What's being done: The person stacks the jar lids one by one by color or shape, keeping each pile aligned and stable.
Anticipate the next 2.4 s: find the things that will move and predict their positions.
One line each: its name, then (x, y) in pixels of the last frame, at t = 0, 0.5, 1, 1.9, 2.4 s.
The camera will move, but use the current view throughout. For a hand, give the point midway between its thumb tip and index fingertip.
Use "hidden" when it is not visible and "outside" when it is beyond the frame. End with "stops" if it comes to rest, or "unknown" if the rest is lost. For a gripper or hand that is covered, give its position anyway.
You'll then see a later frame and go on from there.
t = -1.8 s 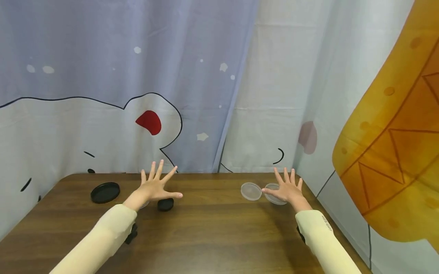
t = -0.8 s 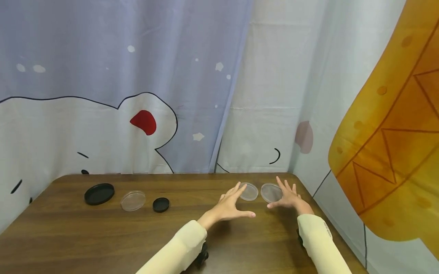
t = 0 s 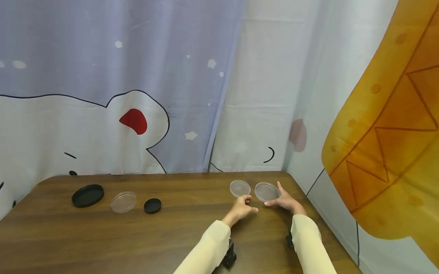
large translucent plastic lid: (267, 192) (267, 192) (263, 196) (258, 198) (242, 189)
left hand: (252, 202) (248, 197) (251, 201) (244, 196) (228, 189)
right hand: (270, 190) (268, 192) (263, 196) (261, 197) (246, 189)

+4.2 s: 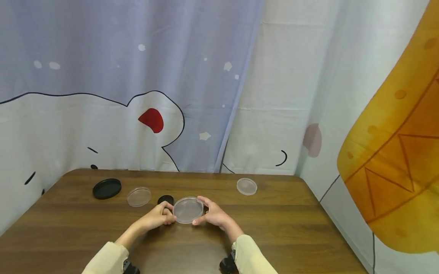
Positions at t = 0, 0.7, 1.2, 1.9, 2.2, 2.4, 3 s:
left hand: (173, 212) (174, 212) (173, 212) (179, 201) (206, 190) (223, 191) (235, 185)
right hand: (193, 208) (193, 211) (194, 208) (199, 198) (213, 183) (231, 178) (252, 183)

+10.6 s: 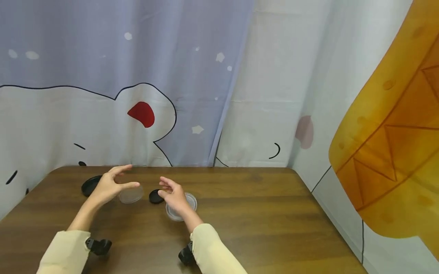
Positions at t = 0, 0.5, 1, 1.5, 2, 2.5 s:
clear plastic lid: (130, 194) (130, 194) (130, 194) (131, 194) (129, 196) (131, 184)
left hand: (135, 173) (115, 179) (120, 184) (122, 192) (120, 196) (124, 182)
right hand: (159, 184) (133, 197) (138, 197) (139, 198) (138, 199) (141, 187)

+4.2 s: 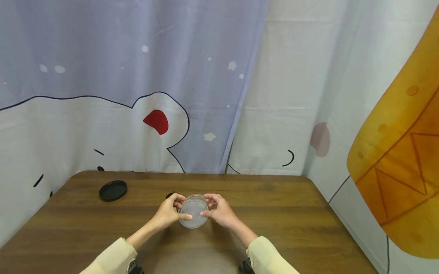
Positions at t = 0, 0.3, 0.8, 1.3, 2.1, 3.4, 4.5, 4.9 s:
large black lid: (113, 190) (113, 190) (113, 190) (113, 190) (113, 190) (113, 190) (127, 197) (132, 201)
left hand: (188, 207) (185, 211) (186, 212) (186, 212) (155, 189) (95, 194) (115, 195) (120, 199)
right hand: (201, 203) (198, 209) (198, 210) (199, 211) (185, 194) (144, 198) (139, 204) (138, 205)

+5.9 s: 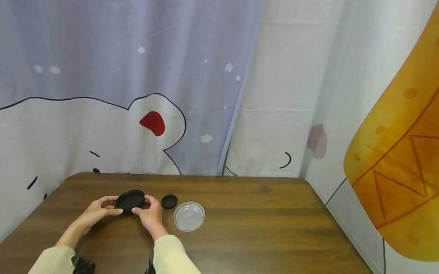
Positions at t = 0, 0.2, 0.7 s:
large black lid: (130, 201) (132, 193) (148, 181)
left hand: (120, 201) (122, 195) (139, 183)
right hand: (138, 200) (140, 194) (157, 180)

